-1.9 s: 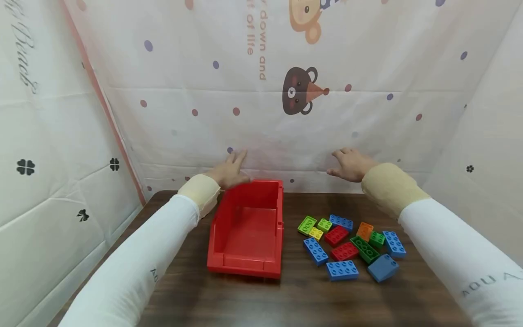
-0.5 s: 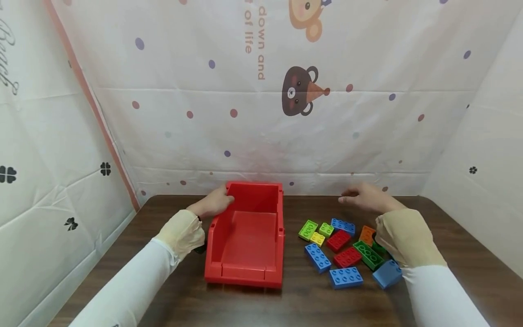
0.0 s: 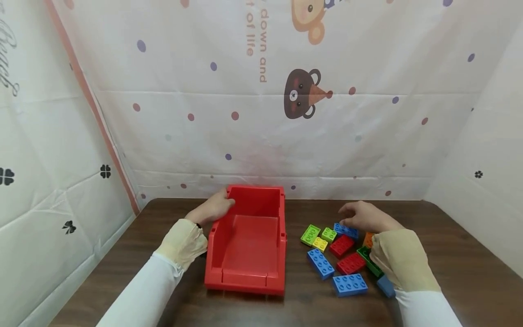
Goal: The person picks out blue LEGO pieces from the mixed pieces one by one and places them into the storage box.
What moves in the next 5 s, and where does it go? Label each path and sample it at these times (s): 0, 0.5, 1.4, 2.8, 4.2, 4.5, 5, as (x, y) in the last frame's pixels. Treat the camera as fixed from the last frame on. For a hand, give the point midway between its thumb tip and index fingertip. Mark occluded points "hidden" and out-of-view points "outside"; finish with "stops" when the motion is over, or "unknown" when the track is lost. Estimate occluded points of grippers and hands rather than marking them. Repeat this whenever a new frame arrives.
blue 2x4 LEGO brick: (346, 231) (345, 231) (341, 229) (317, 204) (283, 193) (277, 201) (269, 208)
right hand: (343, 222) (338, 227) (339, 230) (314, 205) (277, 194) (271, 203) (264, 212)

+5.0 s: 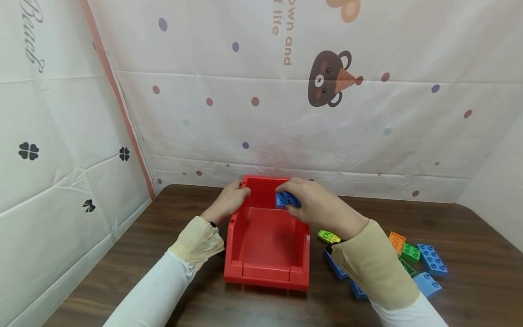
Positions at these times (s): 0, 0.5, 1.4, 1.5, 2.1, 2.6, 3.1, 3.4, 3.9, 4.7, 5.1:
blue 2x4 LEGO brick: (288, 201) (281, 207) (266, 227) (265, 229) (263, 237) (260, 243) (257, 248) (256, 250) (257, 253) (262, 254) (262, 254)
right hand: (282, 204) (273, 212) (259, 233) (258, 236) (256, 244) (259, 250) (259, 260) stops

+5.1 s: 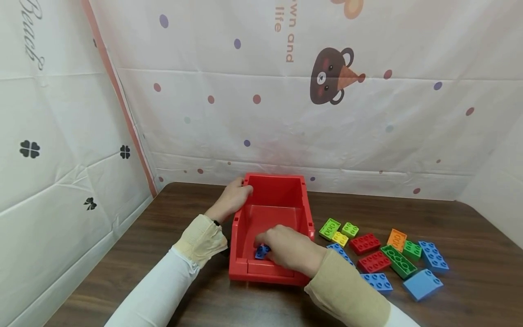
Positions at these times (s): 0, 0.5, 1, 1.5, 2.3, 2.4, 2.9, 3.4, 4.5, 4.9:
right hand: (260, 260) (260, 260) (261, 259) (263, 259) (272, 240) (275, 236) (291, 220) (316, 201) (362, 193) (378, 197)

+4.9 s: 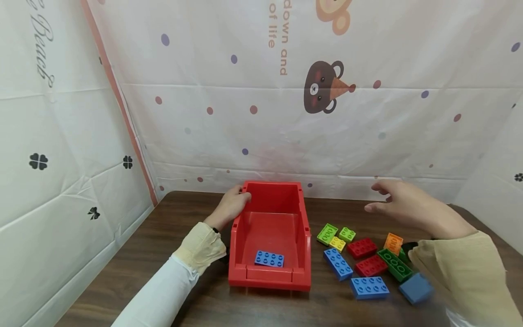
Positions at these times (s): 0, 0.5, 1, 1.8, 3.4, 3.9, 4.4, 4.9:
right hand: (371, 201) (395, 202) (421, 213) (428, 238) (427, 249) unknown

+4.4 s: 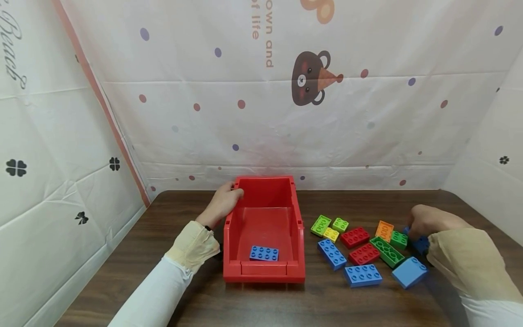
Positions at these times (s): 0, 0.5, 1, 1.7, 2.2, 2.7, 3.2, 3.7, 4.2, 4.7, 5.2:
blue 2x4 LEGO brick: (417, 239) (416, 236) (402, 218) (381, 204) (372, 204) (355, 201) (336, 197) (315, 194) (292, 196) (281, 200) (274, 204)

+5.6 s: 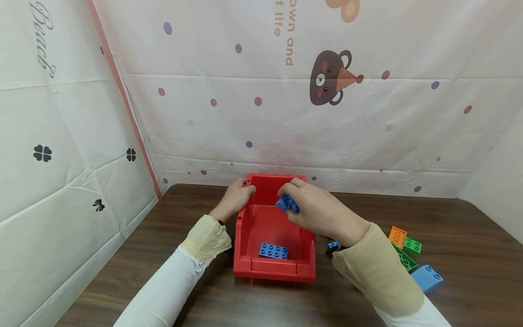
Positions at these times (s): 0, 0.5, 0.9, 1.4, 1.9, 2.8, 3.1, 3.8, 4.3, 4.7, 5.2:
blue 2x4 LEGO brick: (288, 205) (285, 208) (281, 213) (278, 217) (279, 218) (280, 223) (279, 229) (279, 238) hidden hidden hidden
right hand: (284, 209) (282, 213) (277, 219) (275, 224) (276, 224) (278, 230) (280, 235) (281, 245) (280, 247) (280, 250) (281, 252)

